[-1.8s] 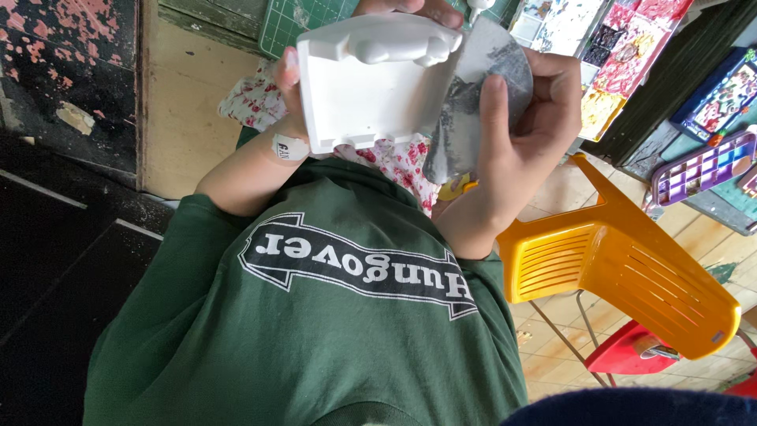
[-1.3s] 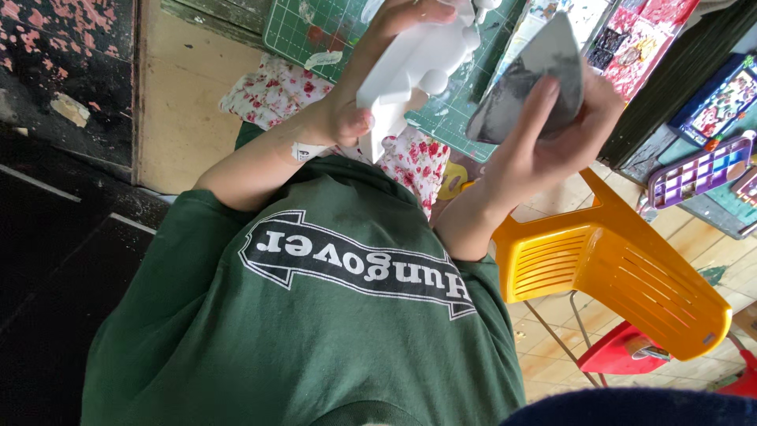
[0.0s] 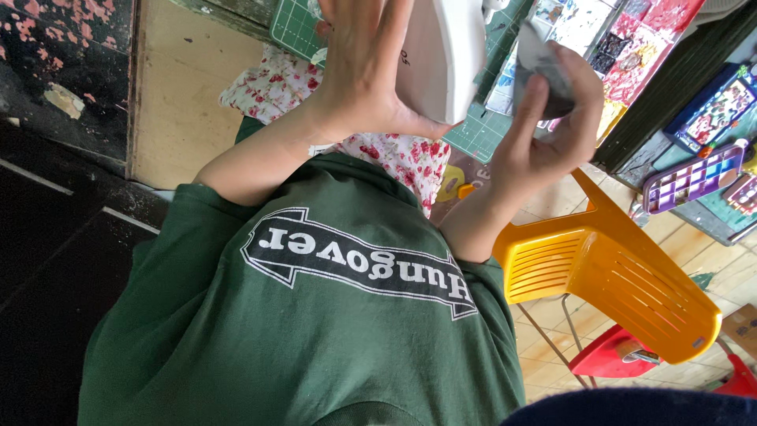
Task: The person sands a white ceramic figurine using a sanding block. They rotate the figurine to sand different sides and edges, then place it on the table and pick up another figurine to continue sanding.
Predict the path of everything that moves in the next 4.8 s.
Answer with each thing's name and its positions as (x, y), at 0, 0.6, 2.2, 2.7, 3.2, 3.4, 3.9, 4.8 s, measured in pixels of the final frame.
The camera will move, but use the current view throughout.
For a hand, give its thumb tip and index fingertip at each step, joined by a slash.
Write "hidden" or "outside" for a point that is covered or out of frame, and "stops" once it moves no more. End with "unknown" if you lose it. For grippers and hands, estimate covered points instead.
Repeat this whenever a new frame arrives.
white ceramic tray-shaped piece: (440, 57) (409, 49) hidden hidden hidden hidden hidden hidden
gray folded sandpaper: (542, 73) (466, 122) (510, 104) (512, 106) (488, 112) (497, 104) (425, 96) (481, 87)
small rounded white ceramic figurine: hidden hidden hidden hidden hidden (418, 50) (421, 41) (450, 68)
left hand: (435, 117)/outside (387, 39)/outside unknown
right hand: (541, 77)/(562, 60) (512, 108)/(502, 97) (505, 100)/(538, 77) (512, 101)/(546, 85) (494, 100)/(526, 92) (487, 98)/(517, 92) (422, 91)/(428, 91) (476, 86)/(479, 93)

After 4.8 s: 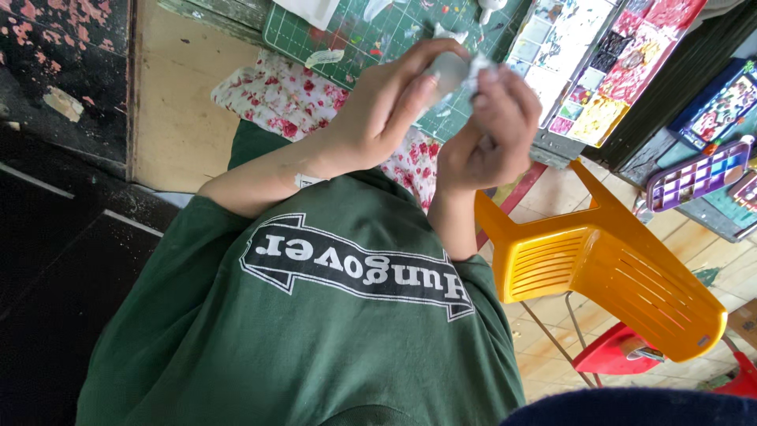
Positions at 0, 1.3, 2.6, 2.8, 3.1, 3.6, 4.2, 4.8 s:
gray folded sandpaper: (479, 89) (478, 98) (455, 110) (446, 112) (450, 121) (461, 91) (450, 90) (464, 97)
small rounded white ceramic figurine: (446, 71) (426, 48) (430, 56) (428, 58) (430, 57) (417, 56) (416, 55) (428, 62)
left hand: (429, 76)/(451, 47) (409, 27)/(456, 29) (436, 38)/(472, 28) (435, 39)/(474, 29) (429, 36)/(469, 26) (413, 40)/(454, 11) (420, 45)/(458, 11) (430, 58)/(463, 24)
right hand: (474, 88)/(477, 95) (478, 94)/(495, 92) (468, 100)/(470, 115) (462, 107)/(460, 122) (465, 115)/(462, 136) (473, 76)/(474, 86) (462, 79)/(462, 94) (474, 79)/(497, 72)

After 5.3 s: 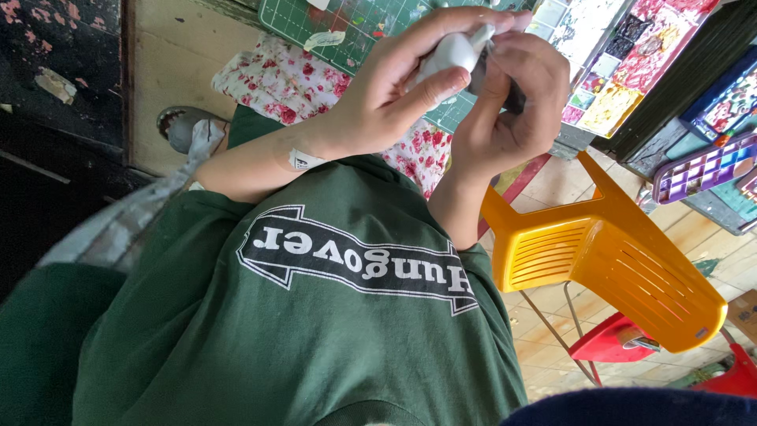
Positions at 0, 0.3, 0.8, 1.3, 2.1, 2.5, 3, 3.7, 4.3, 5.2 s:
gray folded sandpaper: (494, 80) (496, 90) (496, 95) (479, 100) (490, 87) (481, 86) (500, 86) (490, 98) (495, 94) (469, 75)
small rounded white ceramic figurine: (448, 59) (449, 66) (447, 68) (437, 69) (446, 57) (441, 49) (440, 58) (431, 56) (424, 66) (431, 57)
left hand: (460, 77)/(488, 26) (467, 87)/(487, 41) (468, 85)/(492, 35) (457, 84)/(483, 37) (470, 72)/(492, 25) (465, 60)/(484, 20) (458, 72)/(482, 32) (457, 72)/(479, 26) (445, 99)/(448, 45) (462, 88)/(464, 42)
right hand: (495, 53)/(501, 52) (499, 59)/(500, 61) (499, 60)/(499, 60) (490, 62)/(490, 62) (494, 51)/(496, 48) (489, 47)/(493, 46) (499, 52)/(501, 52) (490, 54)/(490, 47) (494, 69)/(499, 69) (492, 78)/(491, 35)

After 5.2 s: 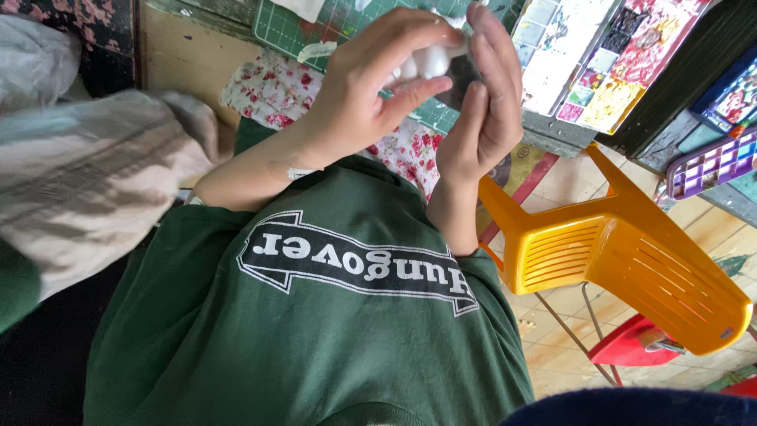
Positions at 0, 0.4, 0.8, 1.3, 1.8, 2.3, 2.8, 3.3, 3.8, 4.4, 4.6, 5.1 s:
gray folded sandpaper: (461, 77) (470, 69) (522, 60) (473, 70) (457, 79) (458, 71) (512, 63) (444, 74) (436, 81) (430, 95) (423, 92) (446, 84)
small rounded white ceramic figurine: (421, 62) (435, 52) (405, 28) (406, 58) (405, 53) (409, 40) (356, 15) (389, 25) (392, 31) (399, 13) (385, 15) (407, 37)
left hand: (454, 91)/(453, 46) (443, 81)/(453, 49) (420, 57)/(422, 24) (429, 87)/(428, 53) (434, 85)/(417, 25) (422, 71)/(429, 20) (377, 36)/(352, 5) (353, 13)/(377, 6) (370, 8)/(401, 8) (411, 39)/(416, 11) (410, 25)/(418, 1) (402, 29)/(425, 22)
right hand: (485, 80)/(480, 37) (497, 73)/(499, 29) (587, 61)/(617, 4) (501, 53)/(527, 31) (474, 91)/(487, 23) (482, 84)/(475, 20) (571, 66)/outside (466, 87)/(475, 30) (459, 89)/(458, 51) (441, 84)/(440, 54) (433, 85)/(431, 58) (450, 87)/(452, 59)

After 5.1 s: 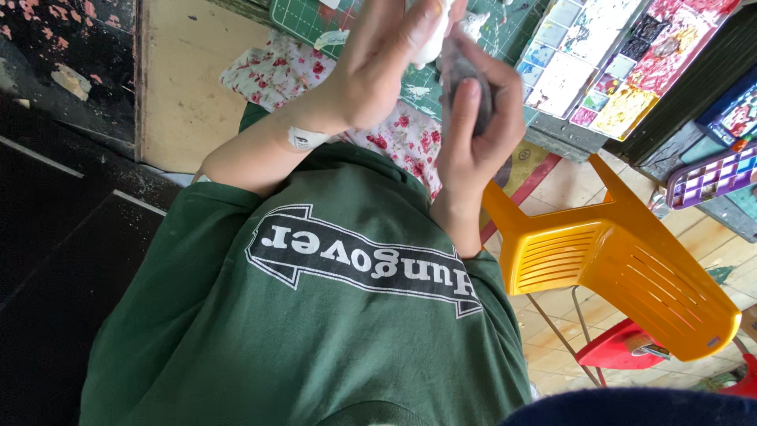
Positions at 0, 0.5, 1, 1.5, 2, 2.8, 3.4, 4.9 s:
gray folded sandpaper: (464, 80) (461, 96) (478, 107) (489, 121) (519, 79) (502, 67) (495, 69) (472, 36)
small rounded white ceramic figurine: (429, 30) (436, 44) (458, 24) (454, 25) (451, 18) (446, 49) (441, 61) (425, 12)
left hand: (425, 21)/(448, 16) (425, 24)/(456, 8) (454, 51)/(463, 27) (451, 47)/(460, 23) (444, 57)/(454, 19) (443, 85)/(451, 34) (425, 85)/(436, 46) (424, 48)/outside
right hand: (468, 84)/(472, 55) (473, 106)/(483, 75) (484, 92)/(480, 70) (508, 106)/(501, 88) (548, 79)/(553, 51) (541, 68)/(519, 29) (517, 70)/(500, 29) (507, 46)/outside

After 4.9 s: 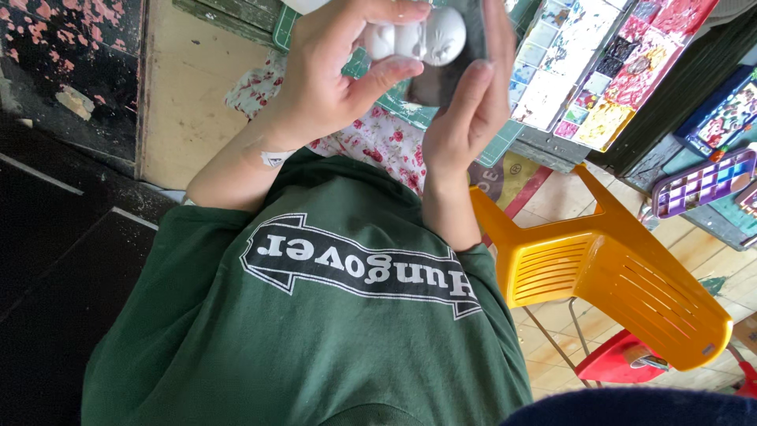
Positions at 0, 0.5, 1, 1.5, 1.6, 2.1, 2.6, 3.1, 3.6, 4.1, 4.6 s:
gray folded sandpaper: (459, 57) (435, 73) (481, 29) (463, 53) (465, 74) (476, 56) (456, 66) (456, 67) (455, 72) (459, 73) (468, 75)
small rounded white ceramic figurine: (415, 35) outside (408, 5) (409, 31) outside (424, 32) (426, 13) (415, 8) (424, 10) (423, 12) (436, 13)
left hand: (415, 67)/(410, 20) outside (409, 43)/outside (400, 49)/(408, 7) (383, 21)/outside (413, 59)/outside (407, 36)/outside (403, 20)/outside (419, 36)/outside (425, 40)/(433, 7) (437, 40)/(440, 10)
right hand: (491, 65)/(485, 7) (465, 88)/(460, 35) (524, 33)/outside (491, 50)/(460, 21) (503, 62)/(473, 34) (515, 61)/(505, 15) (470, 76)/(477, 29) (476, 79)/(488, 37) (478, 76)/(483, 45) (464, 57)/(464, 28) (468, 53)/(471, 27)

